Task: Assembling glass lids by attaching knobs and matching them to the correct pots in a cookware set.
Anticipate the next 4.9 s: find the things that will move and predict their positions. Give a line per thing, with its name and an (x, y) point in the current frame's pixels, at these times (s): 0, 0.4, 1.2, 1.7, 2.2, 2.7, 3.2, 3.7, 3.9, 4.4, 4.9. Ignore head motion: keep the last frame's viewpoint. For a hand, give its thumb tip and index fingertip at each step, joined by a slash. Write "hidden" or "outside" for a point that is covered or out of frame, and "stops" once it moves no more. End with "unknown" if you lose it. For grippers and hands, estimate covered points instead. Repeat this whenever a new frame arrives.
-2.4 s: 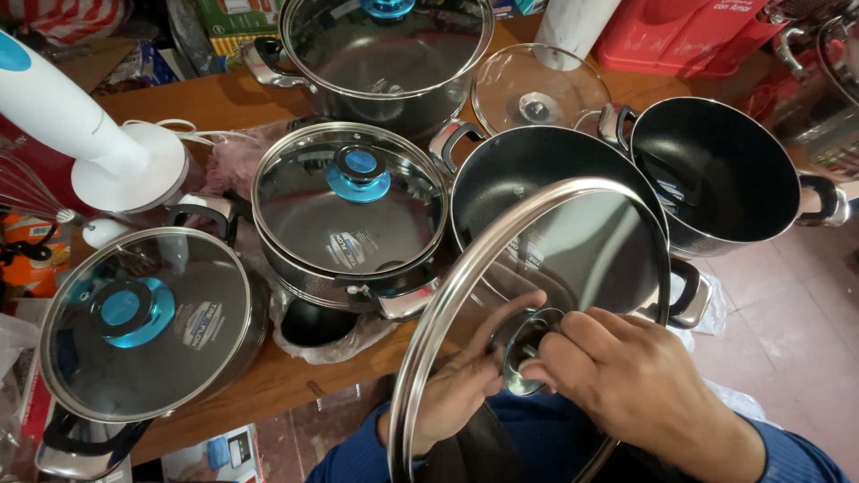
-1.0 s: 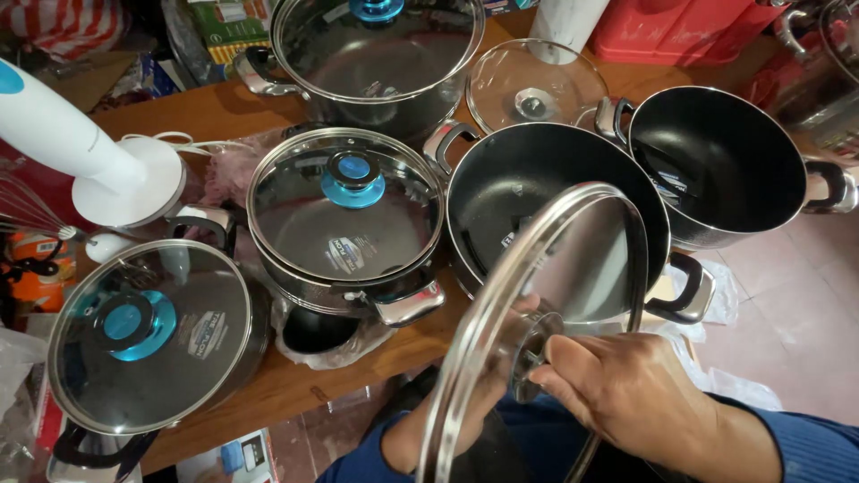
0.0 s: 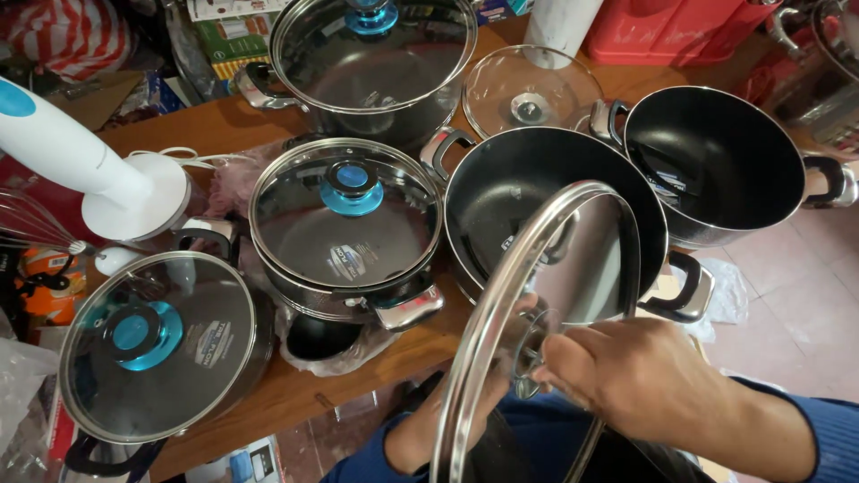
large glass lid with blue knob: (532, 349) (534, 348) (535, 352) (529, 351) (533, 351) (534, 349) (563, 353) (659, 327) (717, 306) (714, 269) (730, 267)
left hand: (510, 363)/(521, 299) (515, 357)/(531, 302) (524, 361)/(537, 307) (473, 384)/(498, 371) (455, 405)/(475, 386) (502, 467)/(517, 411) (526, 365)/(534, 298) (596, 351)/(599, 264) (633, 336)/(631, 246) (651, 296)/(625, 202) (629, 277)/(623, 190)
right hand: (540, 378)/(568, 358) (557, 359)/(580, 366) (564, 345)/(556, 345) (532, 372)/(568, 365) (566, 328)/(578, 344) (538, 377)/(560, 358) (563, 368)/(571, 353) (618, 337)/(593, 352) (660, 306)/(626, 343) (660, 257)/(640, 300) (682, 262)/(622, 301)

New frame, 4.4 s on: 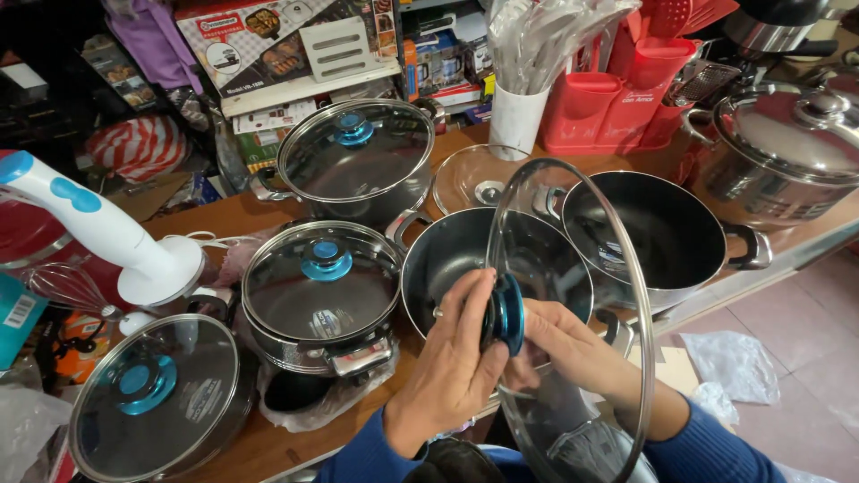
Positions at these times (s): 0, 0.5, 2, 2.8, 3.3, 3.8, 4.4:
large glass lid with blue knob: (557, 325) (566, 323) (470, 324) (476, 325) (480, 321) (470, 328) (470, 331)
left hand: (501, 346)/(488, 274) (475, 330)/(491, 265) (416, 315)/(446, 295) (421, 323)/(451, 289) (424, 323)/(454, 286) (414, 325)/(445, 293) (436, 310)/(478, 302)
right hand: (517, 316)/(516, 354) (525, 319)/(503, 355) (469, 335)/(495, 344) (477, 333)/(498, 349) (480, 335)/(486, 346) (475, 337)/(496, 341) (477, 342)/(495, 325)

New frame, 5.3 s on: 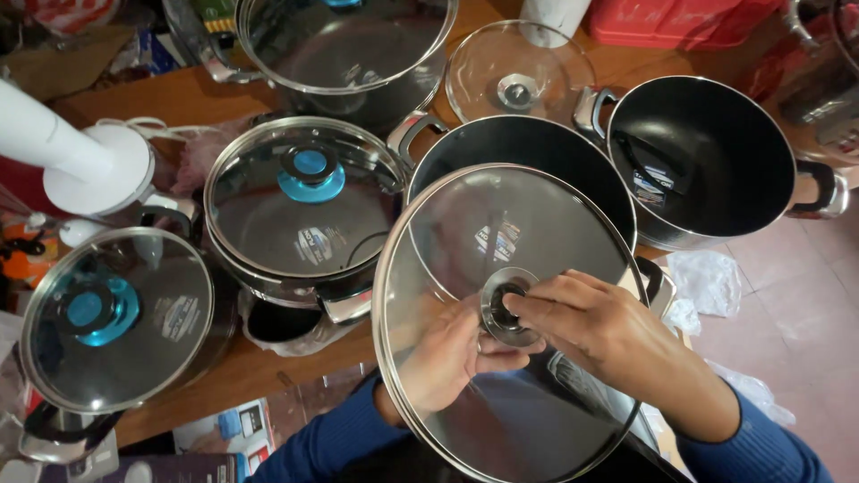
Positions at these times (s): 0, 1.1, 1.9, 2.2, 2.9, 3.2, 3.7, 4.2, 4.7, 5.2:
left hand: (492, 296)/(525, 297) (477, 300)/(515, 312) (480, 304)/(515, 305) (480, 302)/(521, 309) (483, 299)/(523, 302) (483, 300)/(522, 305) (487, 309)/(523, 304) (416, 289)/(523, 295) (412, 255)/(523, 282) (416, 261)/(527, 288)
right hand: (538, 323)/(512, 301) (513, 339)/(510, 299) (528, 326)/(508, 310) (521, 334)/(515, 306) (520, 346)/(515, 299) (534, 321)/(516, 307) (524, 335)/(508, 313) (541, 329)/(515, 318) (534, 330)/(505, 301) (555, 323)/(504, 314)

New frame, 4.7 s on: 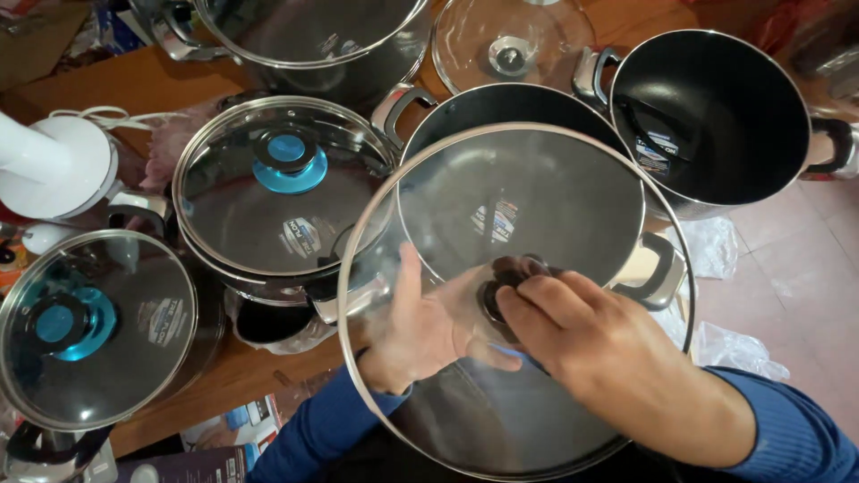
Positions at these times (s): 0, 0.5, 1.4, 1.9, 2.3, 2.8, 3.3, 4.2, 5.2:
large glass lid with blue knob: (515, 302) (512, 312) (508, 311) (505, 310) (507, 309) (507, 307) (506, 308) (503, 306) (500, 316)
left hand: (403, 245)/(523, 267) (408, 253)/(528, 274) (408, 249)/(524, 276) (389, 257)/(499, 270) (407, 251)/(519, 274) (411, 250)/(521, 276) (407, 247)/(522, 271) (410, 255)/(512, 272) (409, 263)/(521, 279)
right hand: (538, 322)/(506, 293) (560, 313)/(505, 307) (545, 293)/(514, 305) (548, 283)/(480, 287) (540, 307)/(508, 304) (558, 287)/(514, 297) (526, 328)/(513, 296) (547, 296)/(525, 307) (521, 318)/(523, 328)

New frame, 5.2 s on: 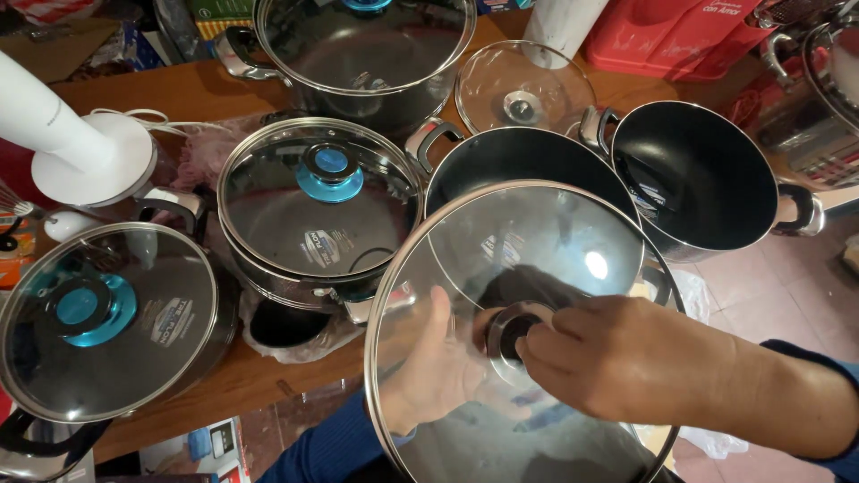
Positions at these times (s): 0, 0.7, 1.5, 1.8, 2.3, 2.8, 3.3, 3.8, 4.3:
left hand: (437, 288)/(537, 311) (437, 291)/(543, 310) (486, 328)/(535, 302) (498, 334)/(533, 300) (491, 341)/(529, 306) (491, 348)/(516, 301) (494, 354)/(516, 303) (489, 355)/(514, 306) (486, 355)/(512, 307)
right hand: (548, 342)/(549, 352) (571, 341)/(526, 332) (560, 349)/(532, 334) (564, 354)/(538, 332) (565, 354)/(536, 345) (532, 362)/(549, 356) (537, 362)/(564, 362) (528, 376)/(551, 348) (539, 338)/(538, 339)

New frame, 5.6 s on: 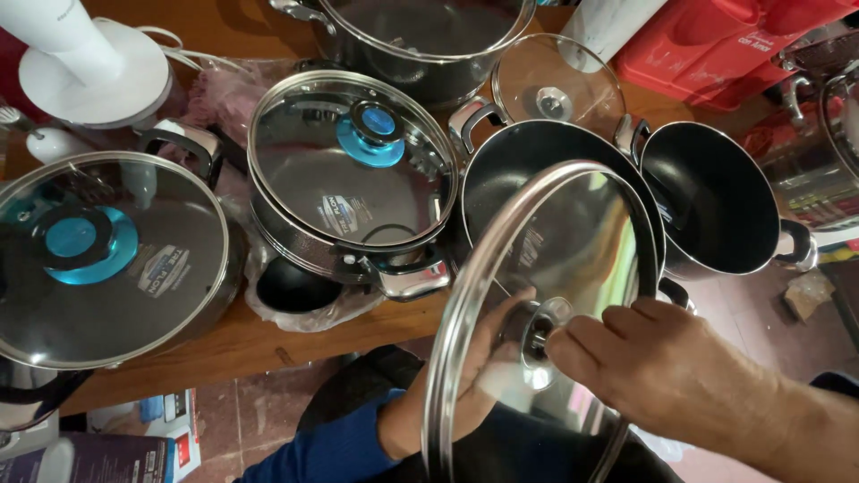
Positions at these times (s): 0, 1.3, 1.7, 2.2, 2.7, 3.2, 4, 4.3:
large glass lid with blue knob: (537, 341) (541, 339) (545, 339) (538, 342) (541, 341) (542, 338) (547, 313) (598, 287)
left hand: (524, 362)/(532, 293) (527, 345)/(532, 294) (529, 358)/(538, 293) (518, 366)/(538, 299) (506, 335)/(552, 305) (516, 340)/(561, 316) (512, 327)/(522, 264) (540, 303)/(554, 234)
right hand: (593, 344)/(570, 343) (609, 335)/(577, 346) (556, 361)/(579, 370) (572, 330)/(579, 333) (579, 334)/(582, 341) (561, 374)/(574, 360) (568, 333)/(587, 328) (592, 302)/(567, 272)

